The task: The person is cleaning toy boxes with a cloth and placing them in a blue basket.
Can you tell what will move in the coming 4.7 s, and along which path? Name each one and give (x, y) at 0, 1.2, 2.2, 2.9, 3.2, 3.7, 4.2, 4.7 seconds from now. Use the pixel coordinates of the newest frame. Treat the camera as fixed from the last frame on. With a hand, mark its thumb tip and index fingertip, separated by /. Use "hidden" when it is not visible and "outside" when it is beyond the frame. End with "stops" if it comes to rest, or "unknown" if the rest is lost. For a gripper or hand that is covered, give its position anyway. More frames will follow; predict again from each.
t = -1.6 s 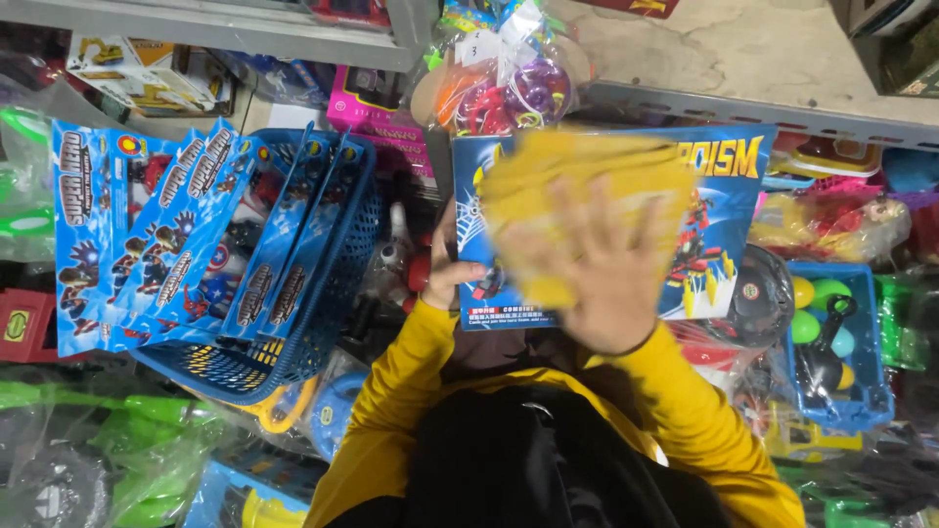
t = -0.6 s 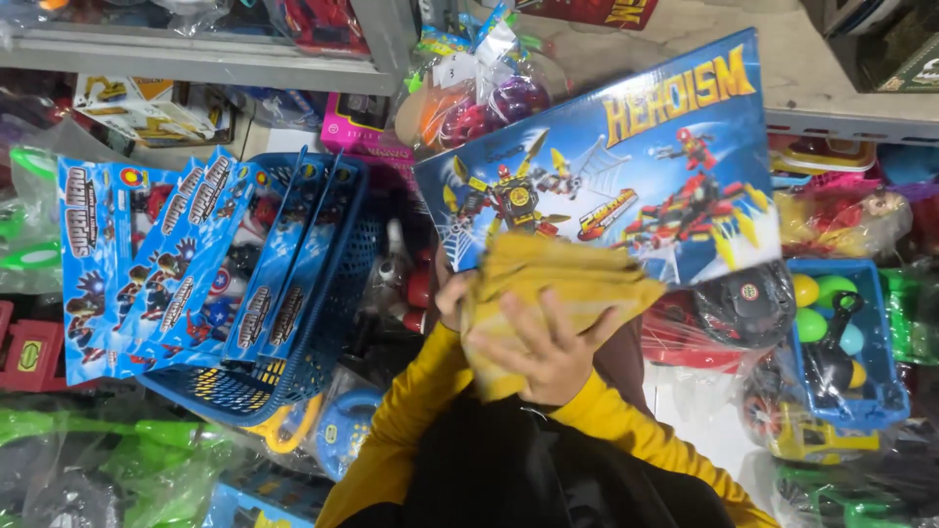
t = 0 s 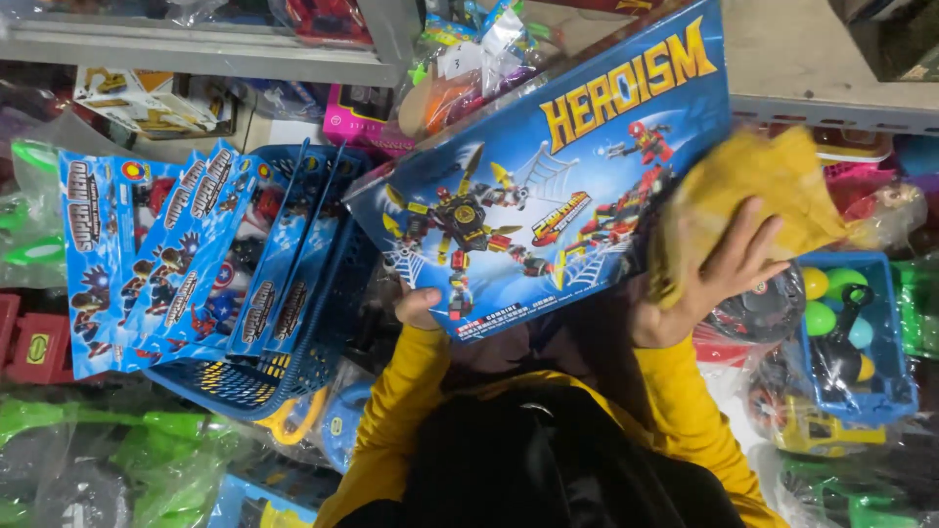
blue Heroism toy box: (546, 188) (615, 244) (569, 170) (576, 198) (597, 254) (590, 224) (603, 178) (565, 199)
yellow cloth: (745, 205) (616, 195) (655, 243) (751, 191) (677, 177) (679, 198) (587, 276) (730, 200)
left hand: (435, 294)/(446, 232) (489, 309)/(500, 224) (464, 282)/(455, 213) (467, 311)/(468, 239) (497, 320)/(514, 247) (467, 304)/(465, 239) (463, 289)/(463, 228) (458, 305)/(467, 225)
right hand: (610, 277)/(628, 232) (539, 268)/(537, 204) (567, 325)/(568, 263) (624, 277)/(630, 213) (558, 277)/(547, 212) (596, 259)/(596, 199) (537, 333)/(513, 291) (596, 289)/(603, 226)

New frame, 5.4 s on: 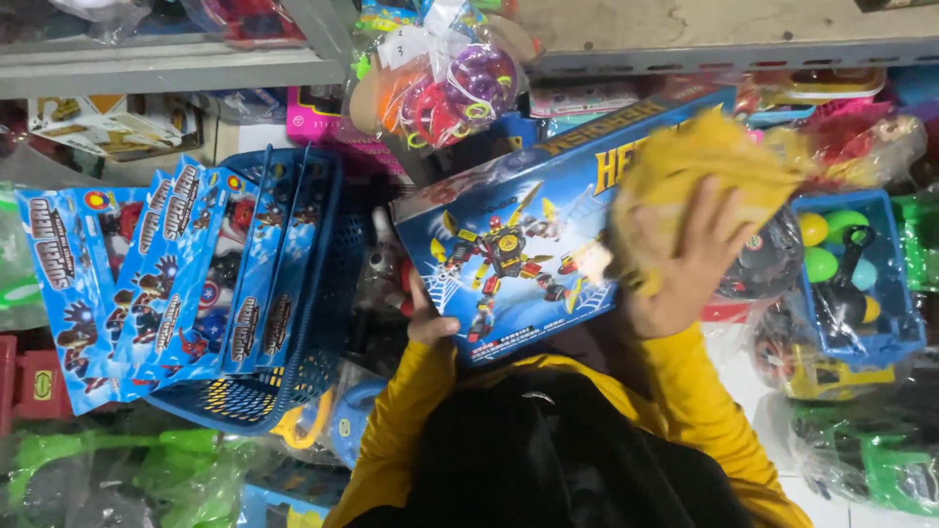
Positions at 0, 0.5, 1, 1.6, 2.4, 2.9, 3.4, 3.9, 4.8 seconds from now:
blue Heroism toy box: (558, 227) (563, 224) (595, 248) (758, 24) outside outside outside outside hidden
yellow cloth: (707, 188) (786, 230) stops
left hand: (451, 323)/(435, 253) (414, 311)/(428, 234) (417, 273)/(446, 203) (477, 129)/(470, 17) outside outside outside outside (202, 341)/(146, 321)
right hand: (627, 260)/(636, 209) (737, 262)/(762, 230) (837, 234)/(799, 171) (838, 138)/(829, 79) outside outside outside outside (274, 215)/(264, 173)

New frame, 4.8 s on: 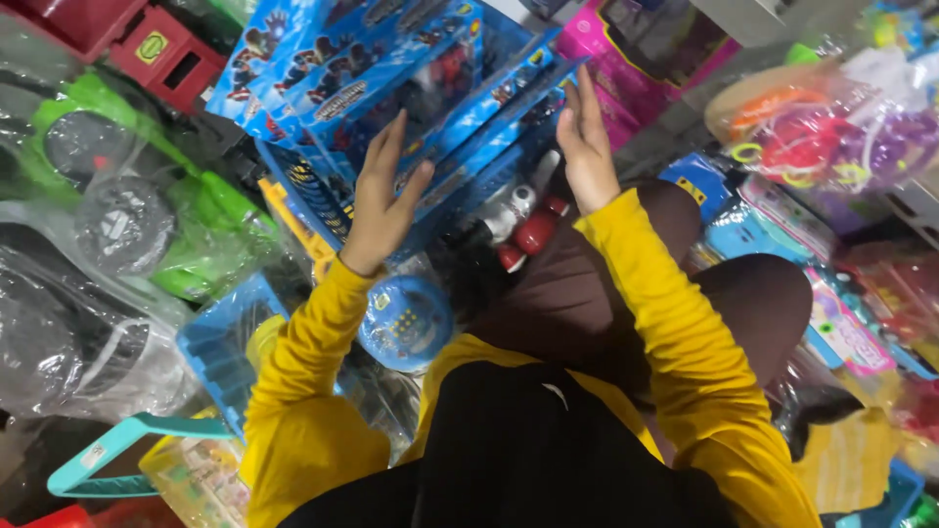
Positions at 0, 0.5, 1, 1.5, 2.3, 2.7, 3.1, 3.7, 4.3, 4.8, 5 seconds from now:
yellow cloth: (848, 461) (848, 461) (848, 461) (848, 461) (855, 450) (880, 450) (881, 505) (762, 425) (832, 432) (800, 436) (851, 423)
Super Hero action figure box: (499, 144) (488, 129) (518, 141) (510, 162) (720, 320) (726, 327) (712, 308) (710, 305) (743, 340) (749, 325) (749, 320)
left hand: (431, 167)/(406, 109) (420, 212)/(405, 167) (417, 225)/(390, 183) (357, 218)/(328, 177) (636, 244)/(642, 197) (628, 251)/(636, 203) (615, 244)/(620, 199) (615, 250)/(621, 209) (638, 287)/(635, 205) (643, 272)/(629, 185) (644, 274)/(629, 186)
right hand: (563, 110)/(586, 65) (532, 72)/(540, 78) (591, 82)/(573, 83) (670, 203)/(693, 166) (850, 400)/(916, 410) (910, 461)/(926, 451) outside (802, 434)/(932, 419) (822, 437)/(909, 440) (817, 430)/(936, 438) (836, 427)/(923, 434)

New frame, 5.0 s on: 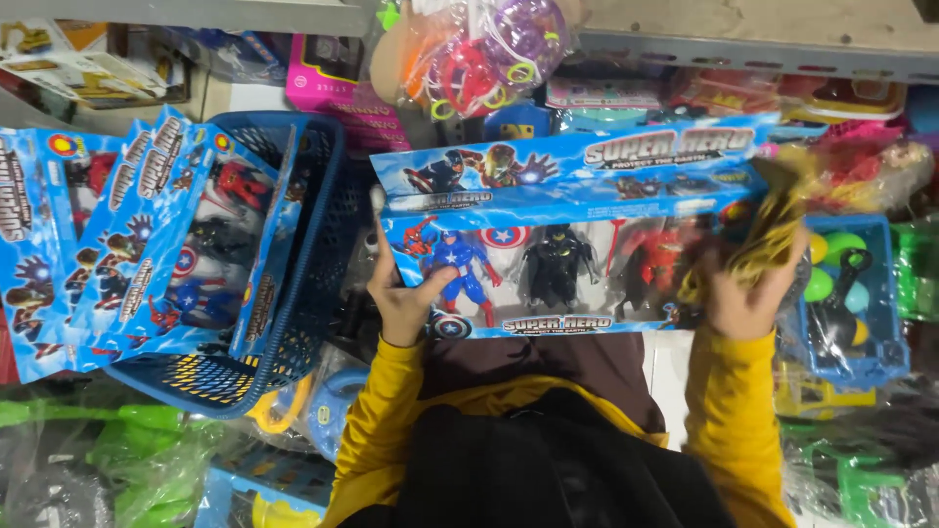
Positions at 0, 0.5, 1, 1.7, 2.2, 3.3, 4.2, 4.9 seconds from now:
yellow cloth: (766, 223) (792, 206) (790, 213) (764, 219) (779, 208) (749, 256) (747, 244) (807, 226)
Super Hero action figure box: (565, 242) (568, 246) (582, 249) (566, 233) (574, 243) (582, 240) (580, 237) (590, 205)
left hand: (456, 270)/(390, 211) (461, 267)/(398, 208) (468, 266)/(405, 205) (462, 262)/(397, 204) (463, 270)/(402, 211) (473, 257)/(405, 198) (470, 256)/(406, 195) (461, 256)/(383, 197)
right hand: (702, 267)/(758, 228) (715, 256)/(763, 230) (721, 254)/(796, 220) (704, 254)/(779, 212) (712, 252)/(778, 211) (695, 281)/(751, 249) (693, 270)/(749, 230) (745, 262)/(795, 227)

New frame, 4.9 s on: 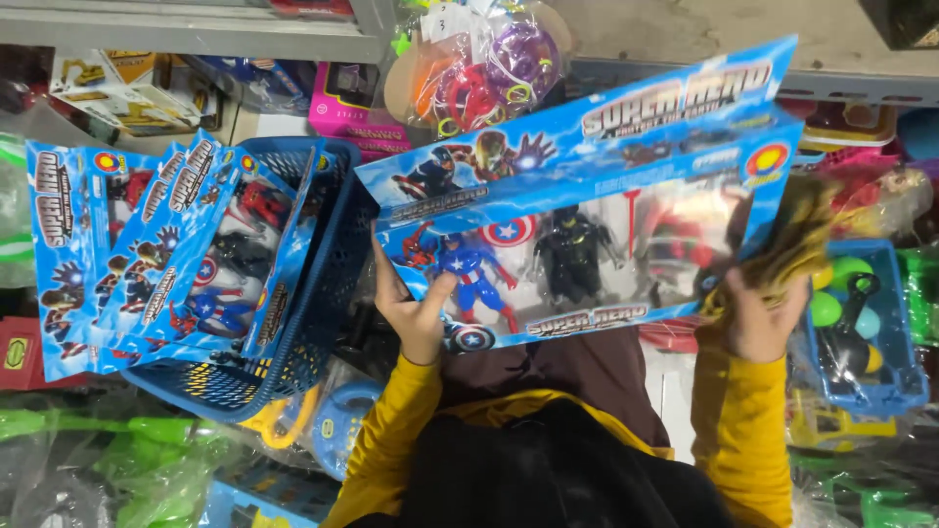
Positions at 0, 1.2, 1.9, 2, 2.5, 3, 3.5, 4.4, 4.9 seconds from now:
yellow cloth: (785, 242) (677, 261) (840, 211) (842, 236) (757, 278) (746, 246) (711, 262) (745, 221) (853, 140)
Super Hero action figure box: (575, 223) (550, 234) (616, 263) (624, 247) (611, 246) (599, 223) (587, 215) (589, 209) (615, 224)
left hand: (454, 271)/(382, 218) (491, 287)/(467, 237) (523, 307)/(513, 266) (522, 296)/(510, 260) (513, 293)/(502, 264) (500, 274)/(485, 248) (499, 274)/(483, 258) (498, 268)/(481, 244) (519, 281)/(508, 233)
right hand: (732, 279)/(777, 245) (648, 288)/(693, 239) (723, 276)/(772, 250) (712, 280)/(755, 256) (674, 297)/(727, 268) (663, 274)/(733, 244) (652, 285)/(693, 263) (660, 257)/(711, 231) (781, 199)/(845, 176)

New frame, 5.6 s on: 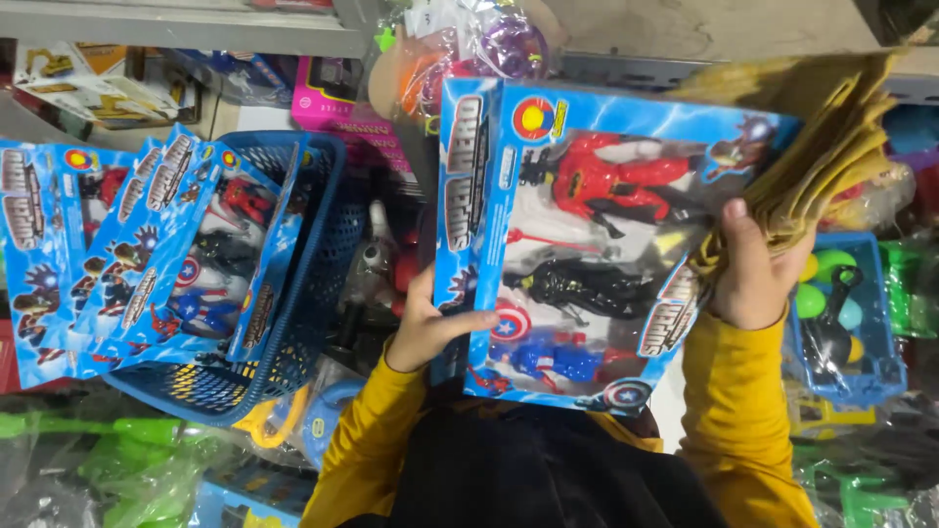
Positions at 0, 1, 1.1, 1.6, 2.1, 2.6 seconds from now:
yellow cloth: (807, 154) (690, 239) (643, 280) (650, 282) (739, 214) (784, 173)
Super Hero action figure box: (594, 246) (548, 186) (490, 170) (516, 182) (569, 233) (585, 243)
left hand: (493, 314)/(484, 263) (460, 285)/(439, 235) (442, 270)/(415, 223) (449, 274)/(435, 231) (477, 298)/(466, 251) (481, 305)/(471, 259)
right hand: (713, 218)/(765, 175) (641, 283)/(670, 245) (614, 312)/(648, 257) (619, 303)/(657, 249) (671, 265)/(715, 222) (689, 235)/(743, 182)

